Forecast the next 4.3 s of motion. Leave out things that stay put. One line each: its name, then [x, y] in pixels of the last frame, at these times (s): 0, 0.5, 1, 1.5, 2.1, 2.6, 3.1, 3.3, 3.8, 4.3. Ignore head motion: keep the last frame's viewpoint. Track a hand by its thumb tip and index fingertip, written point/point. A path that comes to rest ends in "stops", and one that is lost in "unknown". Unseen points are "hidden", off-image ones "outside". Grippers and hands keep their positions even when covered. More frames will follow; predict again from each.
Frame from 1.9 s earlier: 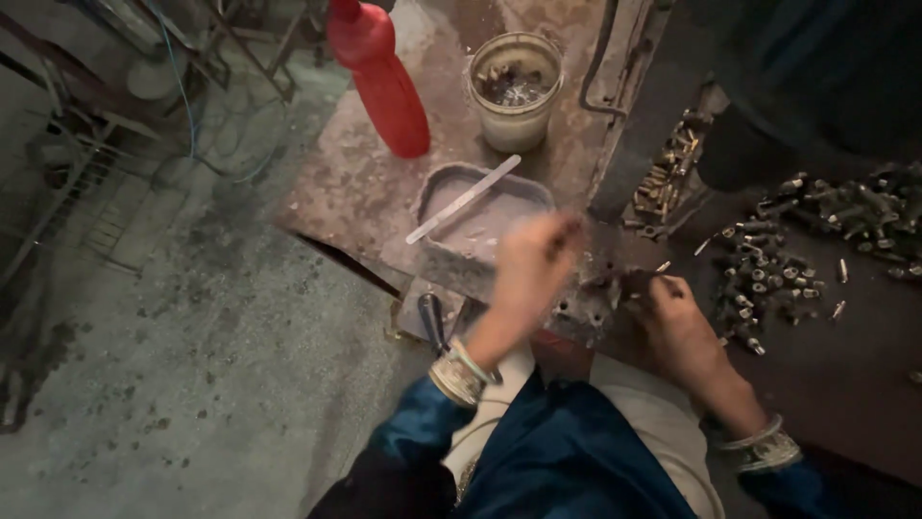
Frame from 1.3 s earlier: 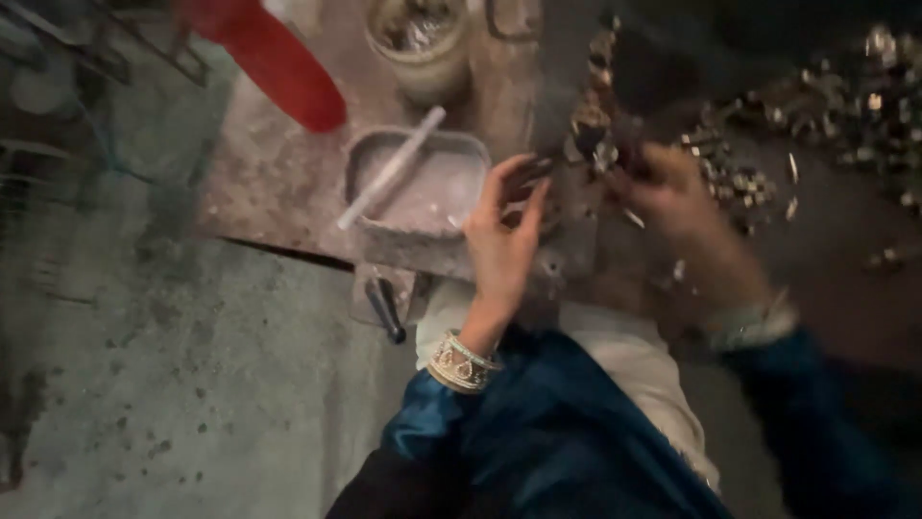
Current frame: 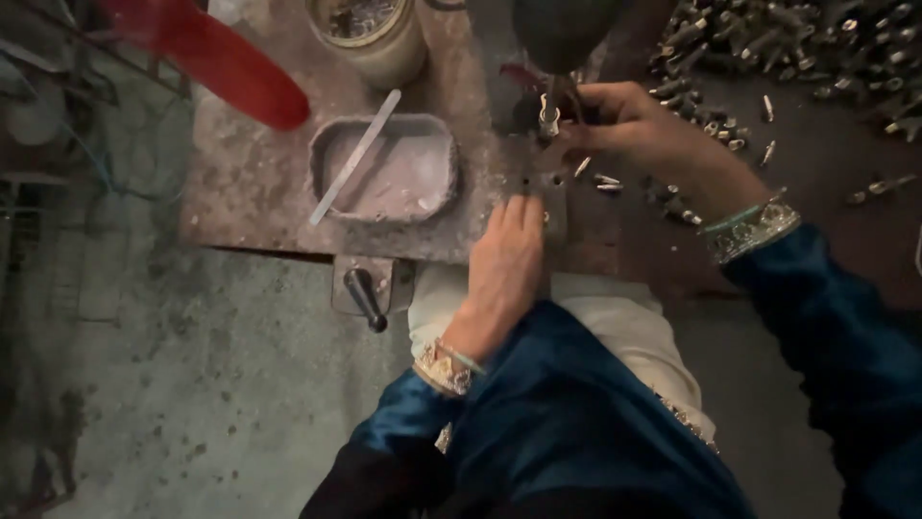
small metal fitting with flat flange: [547, 117] [558, 105] [573, 122] [563, 132] [560, 125] [558, 112] [558, 124] [557, 123] [542, 143] hidden
short brass pin: [606, 180] [591, 184] [517, 194] [440, 205] hidden hidden hidden hidden hidden hidden
left hand: [533, 240]/[541, 204] [609, 231]/[621, 206] [416, 212]/[425, 201] [435, 213]/[437, 199] [524, 246]/[515, 233] [505, 218]/[503, 188] [493, 239]/[483, 215] [494, 242]/[483, 216] [511, 197]/[529, 160] [516, 274]/[525, 248]
right hand: [561, 143]/[544, 133] [562, 142]/[551, 125] [571, 142]/[566, 134] [571, 149]/[565, 134] [566, 140]/[557, 127] [568, 137]/[561, 126] [563, 146]/[553, 135] [560, 147]/[552, 137] [570, 173]/[559, 148] [587, 279]/[577, 255]

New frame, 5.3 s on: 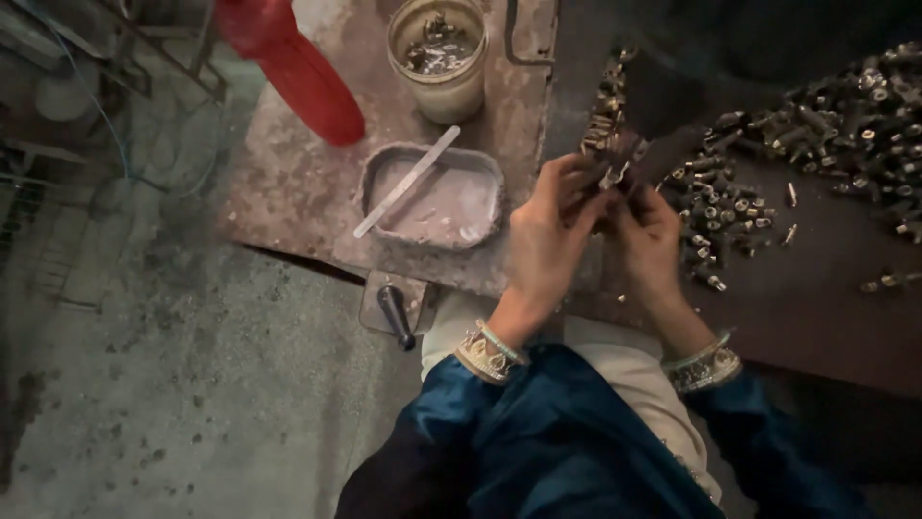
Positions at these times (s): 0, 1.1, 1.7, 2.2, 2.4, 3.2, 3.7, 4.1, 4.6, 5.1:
small metal fitting with flat flange: [614, 176] [596, 168] [613, 162] [633, 176] [643, 177] [625, 167] [614, 169] [613, 171] [618, 172] [595, 211]
short brass pin: [634, 294] [634, 294] [637, 275] [612, 274] [601, 273] [556, 270] hidden hidden hidden hidden
left hand: [605, 193]/[579, 157] [595, 285]/[618, 256] [620, 311]/[626, 285] [460, 232]/[471, 222] [478, 233]/[479, 232] [550, 290]/[547, 272] [540, 253]/[545, 216] [529, 263]/[524, 235] [537, 266]/[530, 238] [556, 233]/[575, 192]
right hand: [616, 198]/[610, 180] [611, 184]/[589, 170] [627, 180]/[608, 162] [629, 198]/[623, 188] [638, 212]/[642, 200] [625, 191]/[619, 187] [614, 194]/[607, 185] [618, 194]/[609, 181] [619, 195]/[615, 182] [610, 231]/[599, 212]

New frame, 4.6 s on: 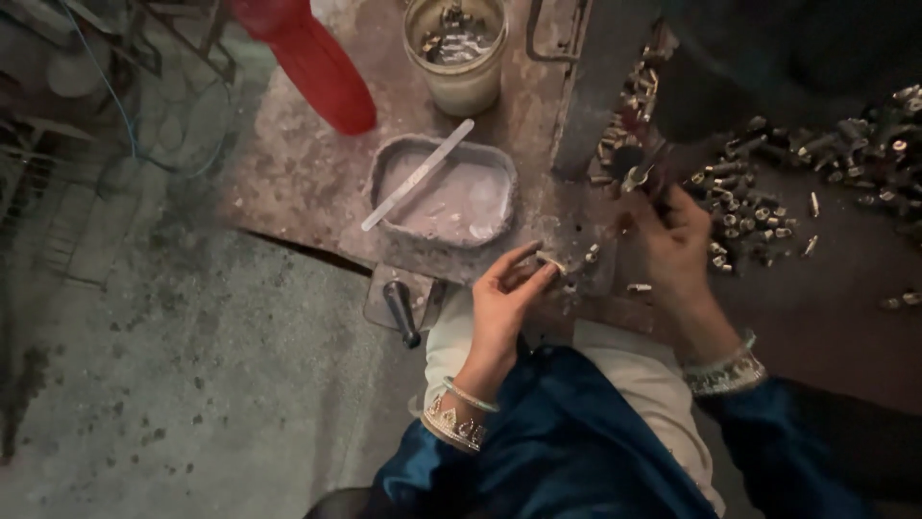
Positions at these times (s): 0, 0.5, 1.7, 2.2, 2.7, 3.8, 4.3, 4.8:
small metal fitting with flat flange: [635, 177] [611, 215] hidden hidden hidden hidden hidden hidden
left hand: [549, 268]/[543, 240] [572, 237]/[595, 196] [567, 230]/[550, 316] [572, 263]/[562, 242] [616, 329]/[609, 317] [617, 316]/[618, 296] [597, 294]/[580, 269] [582, 297]/[583, 274]
right hand: [636, 200]/[631, 186] [622, 236]/[612, 216] [587, 416]/[572, 376] [575, 361]/[596, 283] [612, 324]/[624, 268] [605, 324]/[607, 278] [578, 336]/[592, 286] [575, 333]/[592, 272]

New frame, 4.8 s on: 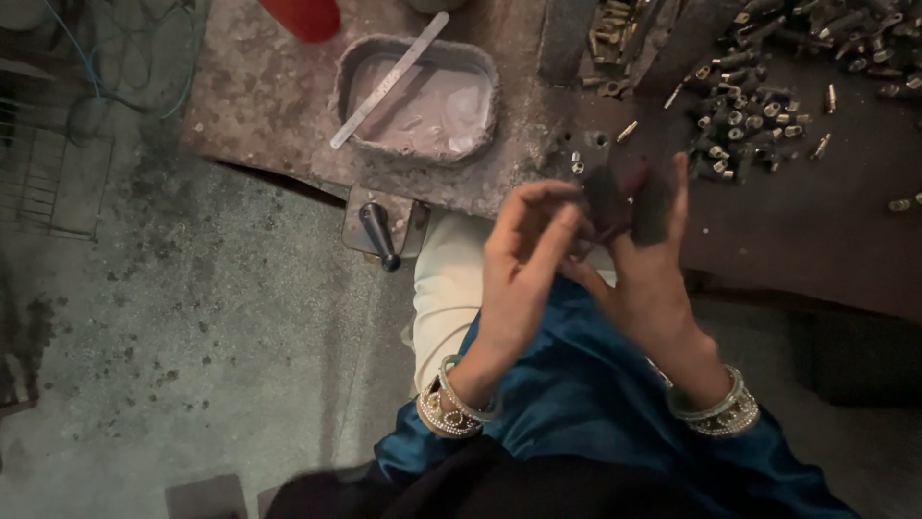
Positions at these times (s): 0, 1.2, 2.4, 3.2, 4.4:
left hand: [570, 217]/[573, 192] [547, 207]/[559, 209] [597, 279]/[618, 229] [608, 282]/[625, 257] [610, 248]/[576, 204]
right hand: [569, 260]/[585, 191] [673, 222]/[597, 198] [681, 195]/[587, 199] [738, 249]/[616, 261] [744, 238]/[624, 260]

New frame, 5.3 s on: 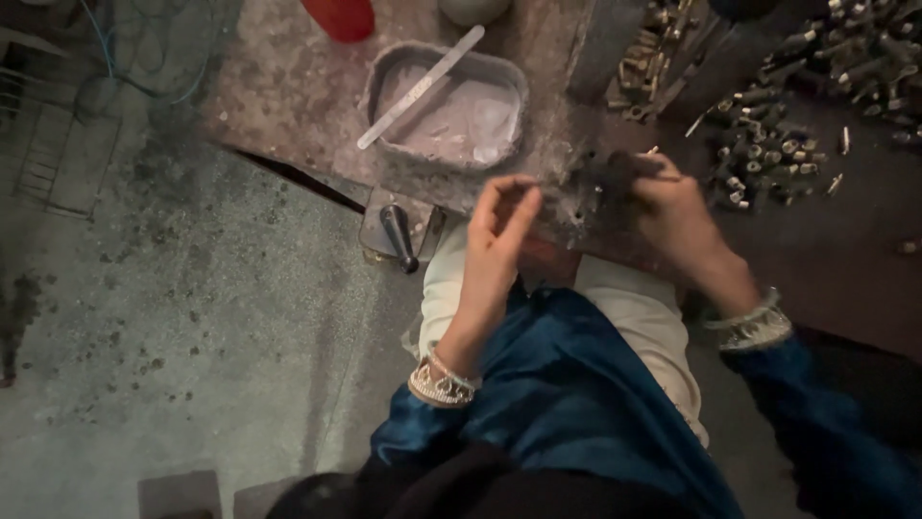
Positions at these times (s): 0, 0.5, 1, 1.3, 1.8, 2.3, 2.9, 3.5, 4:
small metal fitting with flat flange: hidden [624, 134] [663, 88] [650, 91] [641, 87] [659, 87] [661, 104] [663, 122] [656, 105]
short brass pin: [647, 228] [647, 228] [647, 228] [647, 228] [647, 228] [647, 228] hidden hidden [547, 192]
left hand: [532, 199]/[536, 186] [630, 151]/[620, 113] [632, 227]/[635, 195] [705, 214]/[721, 192] [647, 238]/[660, 210] [581, 223]/[601, 179] [535, 236]/[547, 211] [490, 166]/[493, 160] [532, 205]/[533, 191]
right hand: [631, 206]/[620, 188] [631, 164]/[628, 134] [646, 122]/[639, 113] [634, 126]/[625, 128] [644, 115]/[624, 106] [656, 121]/[637, 107] [667, 142]/[668, 149] [671, 149]/[667, 130] [667, 132]/[669, 136]

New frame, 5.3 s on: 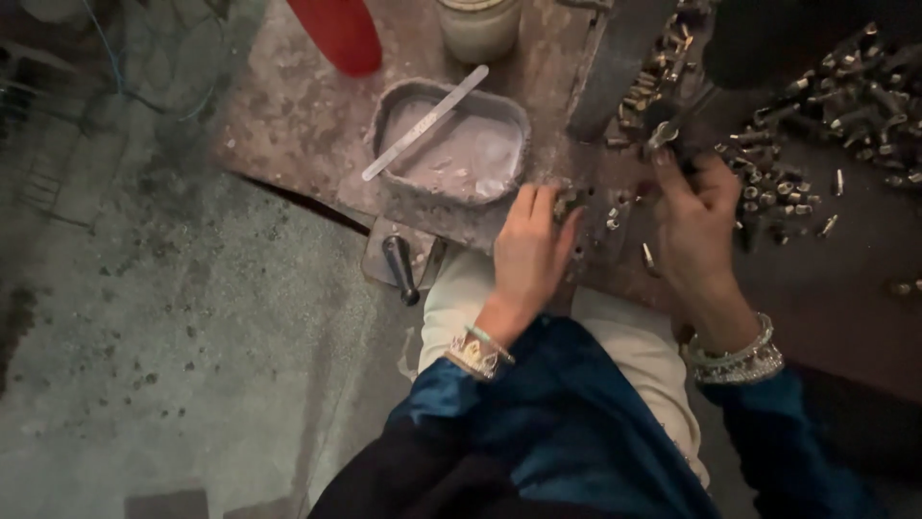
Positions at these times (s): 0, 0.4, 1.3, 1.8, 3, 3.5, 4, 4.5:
round plastic jar of metal parts: [478, 24] [478, 24] [478, 24] [478, 24] outside [483, 35] stops
flat pale stick: [425, 123] [425, 123] [425, 123] [425, 123] [409, 147] stops
small metal fitting with flat flange: [661, 136] [664, 139] [611, 244] [611, 244] hidden hidden hidden hidden
small metal fitting with flat flange: hidden hidden hidden hidden hidden [626, 178] [661, 162] [663, 140]
left hand: [583, 214]/[567, 191] [590, 227]/[587, 206] [569, 230]/[598, 194] [579, 201]/[588, 168] [489, 20]/[491, 25] [568, 163]/[561, 135] [651, 189]/[653, 145] [636, 179]/[632, 141]
right hand: [666, 156]/[668, 158] [662, 164]/[663, 151] [640, 211]/[630, 188] [647, 167]/[656, 152] [619, 240]/[619, 218] [623, 205]/[628, 180] [656, 186]/[659, 161] [650, 166]/[648, 150]

